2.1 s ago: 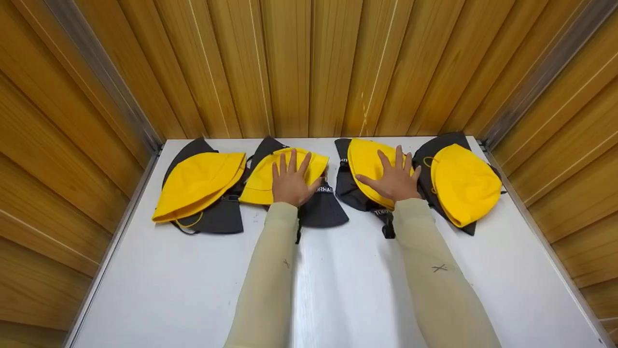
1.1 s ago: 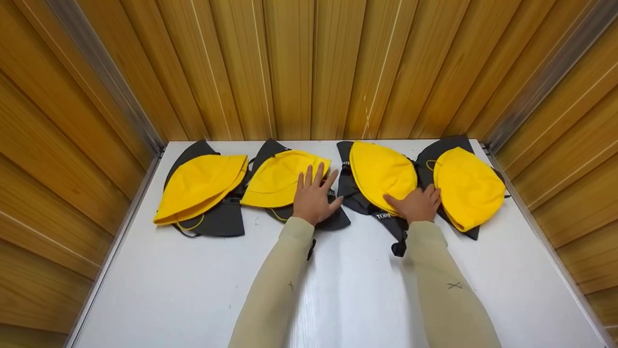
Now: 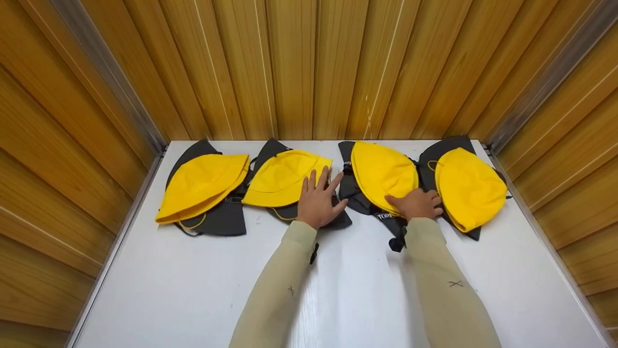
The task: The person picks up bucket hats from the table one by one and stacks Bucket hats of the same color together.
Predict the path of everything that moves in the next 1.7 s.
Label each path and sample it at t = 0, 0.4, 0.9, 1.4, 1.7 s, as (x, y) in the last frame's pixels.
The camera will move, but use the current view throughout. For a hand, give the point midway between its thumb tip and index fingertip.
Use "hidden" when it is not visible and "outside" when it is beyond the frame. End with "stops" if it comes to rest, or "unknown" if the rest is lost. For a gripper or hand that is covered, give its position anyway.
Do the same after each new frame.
yellow bucket hat: (384, 175) (384, 174) (383, 171) (371, 161) (369, 167)
right hand: (406, 200) (408, 197) (405, 186) (409, 178) (418, 182)

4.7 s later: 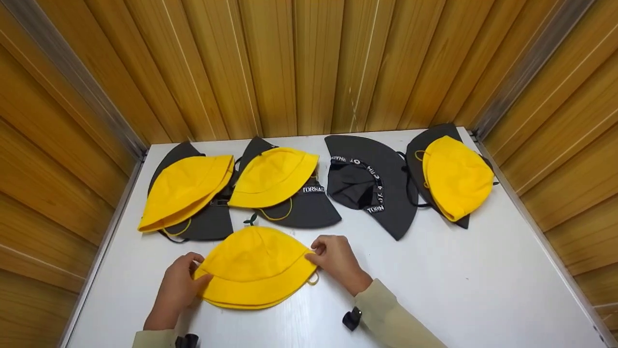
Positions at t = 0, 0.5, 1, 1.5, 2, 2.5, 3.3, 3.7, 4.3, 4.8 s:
yellow bucket hat: (256, 267) (238, 275) stops
yellow bucket hat: (457, 177) (457, 177) (457, 177) (457, 177) (457, 177) (458, 169) (417, 148) (373, 159) (339, 182) (311, 165)
left hand: (212, 272) (235, 259) (279, 268) stops
right hand: (313, 257) (324, 247) (387, 203) (470, 192) (473, 206) (474, 183) (452, 162) (421, 169) (390, 185) (375, 176)

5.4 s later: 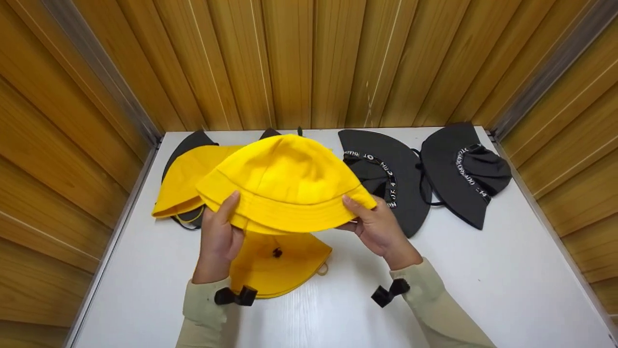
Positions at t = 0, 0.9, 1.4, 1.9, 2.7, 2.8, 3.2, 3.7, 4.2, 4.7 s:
yellow bucket hat: (286, 185) (261, 248) (264, 250) (263, 251) (271, 254) stops
yellow bucket hat: (282, 171) (282, 171) (282, 171) (282, 171) (282, 171) (282, 171) (282, 171) (299, 169) (306, 163) (311, 161)
left hand: (238, 185) (210, 249) (216, 259) (224, 253) (264, 197) (264, 189) (262, 176) (258, 171) (270, 171) (278, 172)
right hand: (346, 197) (325, 244) (325, 248) (305, 249) (281, 266) stops

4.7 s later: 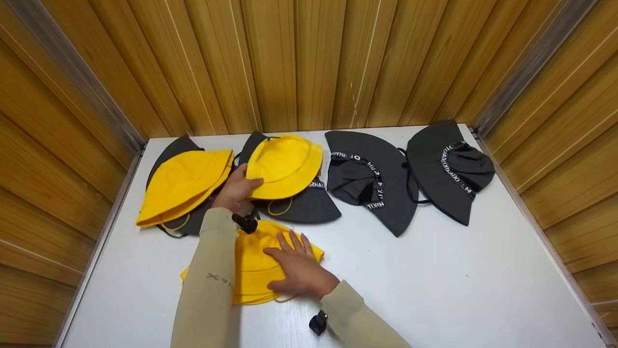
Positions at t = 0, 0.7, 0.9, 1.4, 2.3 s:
yellow bucket hat: (284, 166) (295, 152) (298, 148) (306, 168) (295, 143)
left hand: (265, 175) (276, 164) (276, 164) (275, 178) (238, 149)
right hand: (271, 270) (273, 265) (286, 248) (362, 164) (353, 148)

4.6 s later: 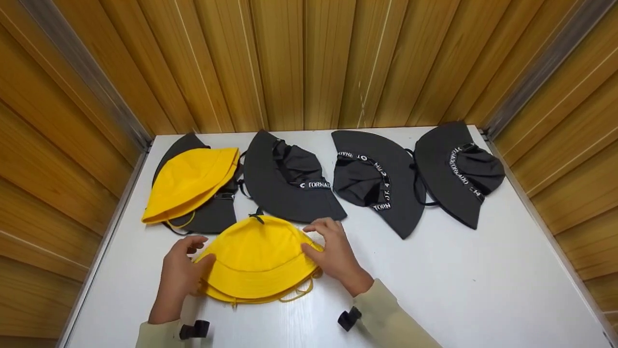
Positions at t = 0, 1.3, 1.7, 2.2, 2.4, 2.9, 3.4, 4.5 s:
yellow bucket hat: (191, 182) (191, 182) (193, 180) (193, 177) (193, 176) (199, 151) (206, 120) hidden
left hand: (215, 249) (157, 198) (160, 205) (161, 199) (161, 194) (173, 163) (181, 142) unknown
right hand: (304, 244) (267, 267) stops

